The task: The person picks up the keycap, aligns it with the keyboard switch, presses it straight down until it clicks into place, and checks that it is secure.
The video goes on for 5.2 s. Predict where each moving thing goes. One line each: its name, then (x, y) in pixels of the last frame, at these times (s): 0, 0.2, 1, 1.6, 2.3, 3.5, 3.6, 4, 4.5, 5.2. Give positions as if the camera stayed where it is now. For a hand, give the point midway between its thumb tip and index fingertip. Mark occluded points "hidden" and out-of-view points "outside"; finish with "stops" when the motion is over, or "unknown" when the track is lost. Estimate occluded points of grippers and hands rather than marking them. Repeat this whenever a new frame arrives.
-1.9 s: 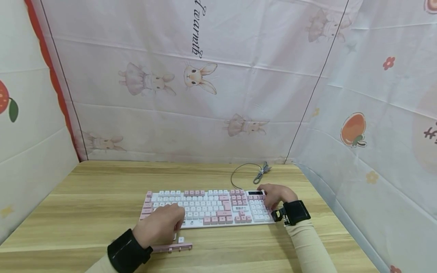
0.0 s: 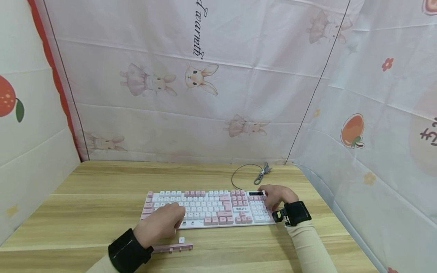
left hand: (170, 228) (170, 226) (169, 221) (168, 218) (169, 213) stops

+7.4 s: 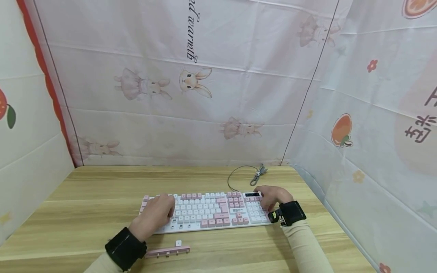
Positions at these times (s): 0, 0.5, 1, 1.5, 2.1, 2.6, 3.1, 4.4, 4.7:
left hand: (166, 216) (167, 215) (167, 214) (165, 216) (170, 220) (174, 232) (173, 234) (177, 235) (176, 236)

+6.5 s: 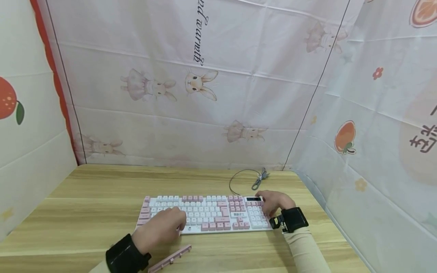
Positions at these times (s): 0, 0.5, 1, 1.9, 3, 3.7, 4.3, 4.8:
small white keycap: (179, 231) (177, 226) (177, 218) hidden hidden hidden hidden hidden
left hand: (177, 231) (177, 227) (178, 221) (176, 217) stops

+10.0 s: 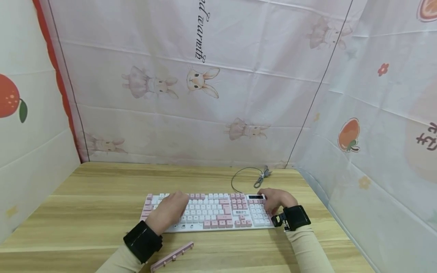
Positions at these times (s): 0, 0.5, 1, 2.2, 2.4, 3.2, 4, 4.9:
pink spacebar keycap: (172, 256) (172, 256) (172, 256) (172, 256) (172, 257) (174, 249) (173, 247) (175, 241)
left hand: (178, 212) (177, 211) (175, 215) (179, 240) (178, 245) (180, 248) (175, 244) (176, 236)

